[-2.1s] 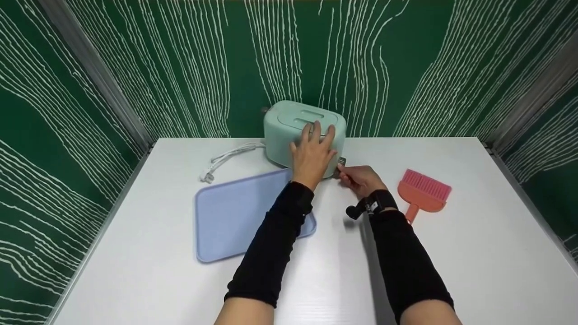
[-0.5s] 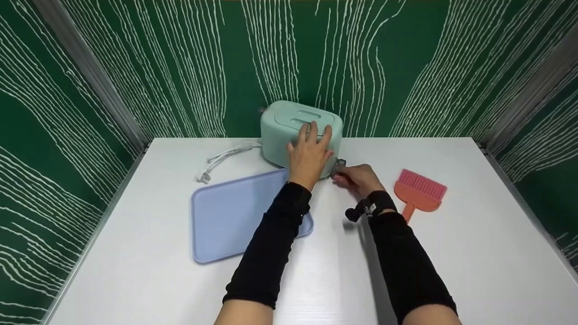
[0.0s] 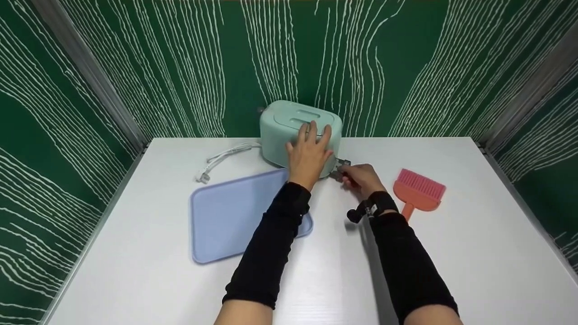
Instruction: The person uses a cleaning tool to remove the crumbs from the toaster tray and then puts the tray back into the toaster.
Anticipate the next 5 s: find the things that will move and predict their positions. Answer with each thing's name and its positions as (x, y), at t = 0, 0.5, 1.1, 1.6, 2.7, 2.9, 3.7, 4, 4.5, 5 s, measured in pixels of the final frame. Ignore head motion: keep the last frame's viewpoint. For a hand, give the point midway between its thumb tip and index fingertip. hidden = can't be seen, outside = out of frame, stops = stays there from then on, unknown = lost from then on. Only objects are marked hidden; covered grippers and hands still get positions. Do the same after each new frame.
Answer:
metal crumb tray: (340, 167) (338, 167) (338, 168) (337, 168) (341, 169) (342, 170) (347, 170) (347, 170) (349, 171) (352, 171)
right hand: (351, 170) (354, 168) (350, 168) (350, 168) (360, 172) (361, 173) (371, 174) (373, 175) (377, 175) (380, 176)

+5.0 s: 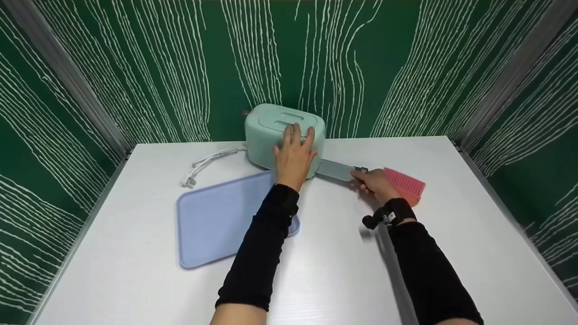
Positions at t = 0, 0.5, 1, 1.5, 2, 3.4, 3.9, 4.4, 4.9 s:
metal crumb tray: (336, 171) (339, 170) (341, 171) (348, 173) (353, 172) (360, 171) (356, 167) (348, 167) (348, 171)
left hand: (327, 139) (327, 138) (326, 138) (326, 138) (326, 138) (329, 150) (359, 179) (377, 181) (369, 180)
right hand: (363, 175) (367, 176) (371, 176) (378, 178) (383, 179) (389, 180) (384, 178) (375, 182) (371, 192)

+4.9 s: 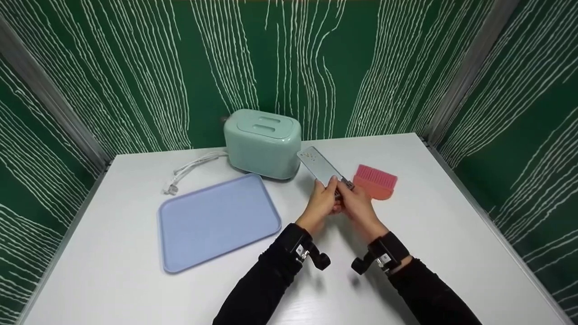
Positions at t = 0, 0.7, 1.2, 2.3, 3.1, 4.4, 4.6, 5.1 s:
metal crumb tray: (323, 168) (318, 172) (315, 176) (305, 180) (297, 188) (283, 194) stops
orange hand brush with pink bristles: (374, 185) (374, 185) (374, 185) (374, 185) (374, 185) (359, 186) stops
left hand: (344, 175) (336, 181) (334, 183) (322, 186) (313, 195) (298, 202) stops
right hand: (345, 186) (337, 191) (332, 198) (347, 195) (373, 196) (383, 200) stops

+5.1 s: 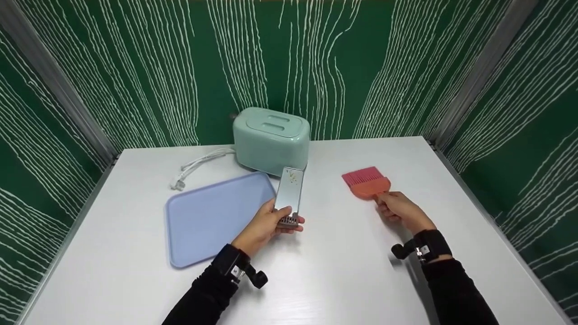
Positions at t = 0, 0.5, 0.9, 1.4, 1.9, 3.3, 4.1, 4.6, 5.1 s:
metal crumb tray: (289, 195) (286, 195) (283, 196) (281, 196) (267, 198) (224, 201) (201, 212) stops
orange hand brush with pink bristles: (368, 185) (367, 179) (362, 180) (353, 178) (336, 178) (285, 184) (231, 198) (231, 200) (237, 198)
left hand: (303, 200) (301, 201) (295, 202) (289, 202) (271, 204) (223, 207) (214, 210) stops
right hand: (389, 200) (390, 193) (386, 195) (379, 194) (363, 195) (320, 197) (271, 207) stops

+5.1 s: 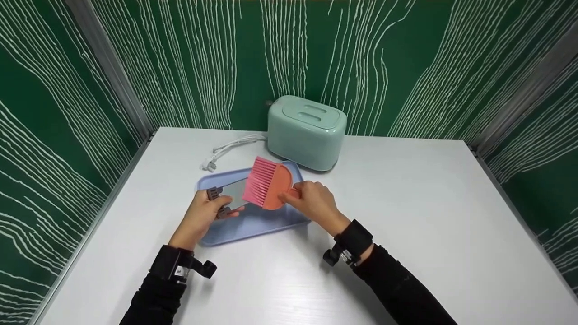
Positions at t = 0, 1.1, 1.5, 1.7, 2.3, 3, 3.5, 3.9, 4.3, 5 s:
metal crumb tray: (236, 193) (241, 192) (240, 192) (240, 191) (240, 192) (244, 193) (245, 193) (248, 193) (244, 190) (250, 190)
orange hand brush with pink bristles: (272, 185) (284, 186) (288, 186) (290, 185) (296, 176) (291, 180) (297, 178) (294, 185) (296, 194) (268, 225)
right hand: (302, 197) (311, 198) (315, 197) (317, 197) (325, 192) (319, 194) (324, 194) (322, 198) (326, 205) (304, 232)

